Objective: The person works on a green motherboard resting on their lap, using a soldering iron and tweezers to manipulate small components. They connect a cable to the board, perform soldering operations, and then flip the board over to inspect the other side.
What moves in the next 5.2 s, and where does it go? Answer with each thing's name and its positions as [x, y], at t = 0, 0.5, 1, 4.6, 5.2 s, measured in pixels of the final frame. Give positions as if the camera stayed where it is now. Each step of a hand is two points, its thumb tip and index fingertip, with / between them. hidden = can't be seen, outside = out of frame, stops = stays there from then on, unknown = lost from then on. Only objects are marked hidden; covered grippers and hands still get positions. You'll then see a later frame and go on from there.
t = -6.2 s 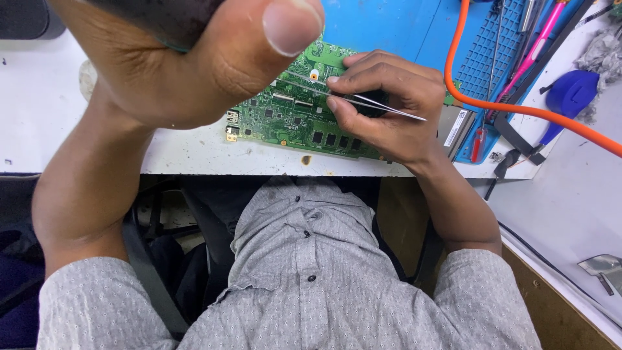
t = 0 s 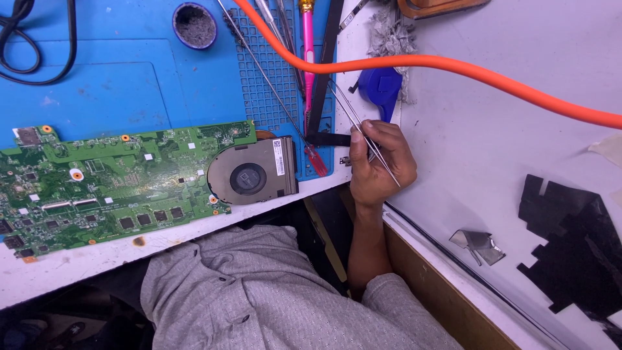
metal tweezers: [366, 136] [377, 142] [368, 166] outside [484, 218]
green motherboard with white strips: hidden hidden hidden outside [528, 42]
tiny black chip: [330, 80] [348, 87] [337, 108] hidden hidden
right hand: [359, 132]/[365, 126] [366, 142]/[378, 134] [361, 169]/[378, 156] outside [473, 172]/[491, 161]

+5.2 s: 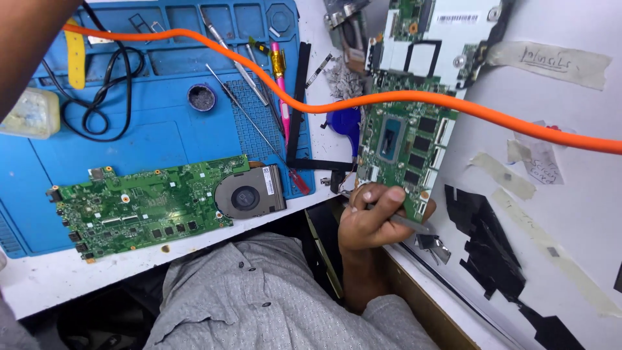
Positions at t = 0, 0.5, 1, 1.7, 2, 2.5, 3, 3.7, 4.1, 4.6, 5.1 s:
metal tweezers: [408, 224] [377, 251] [336, 272] [258, 313] [221, 324] [262, 295] [273, 288] [274, 259] [266, 254] stops
green motherboard with white strips: [420, 97] [384, 152] [291, 192] [100, 268] [92, 262] [150, 253] [167, 277] [146, 300] [145, 297] stops
right hand: [398, 189]/[410, 181] [373, 227]/[381, 225] [322, 253]/[328, 254] [233, 280]/[224, 277] [193, 303]/[176, 304] [230, 269]/[224, 272] [248, 266]/[242, 274] [252, 257]/[252, 247] [246, 257]/[249, 250] stops

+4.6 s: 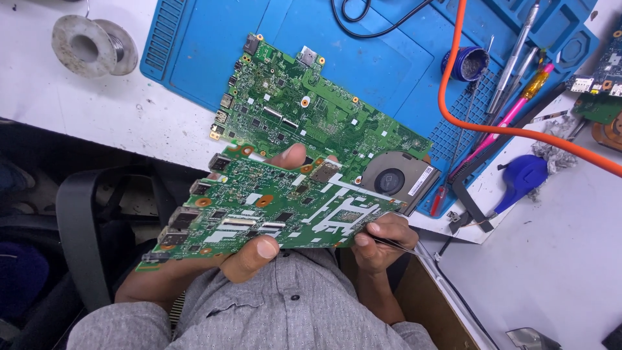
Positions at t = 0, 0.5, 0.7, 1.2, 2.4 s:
green motherboard with white strips: [270, 209] [269, 207] [269, 205] [268, 205] [256, 189]
left hand: [276, 242]/[299, 152] [276, 243]/[297, 151] [272, 240]/[295, 149] [273, 238]/[296, 149] [289, 228]/[288, 175]

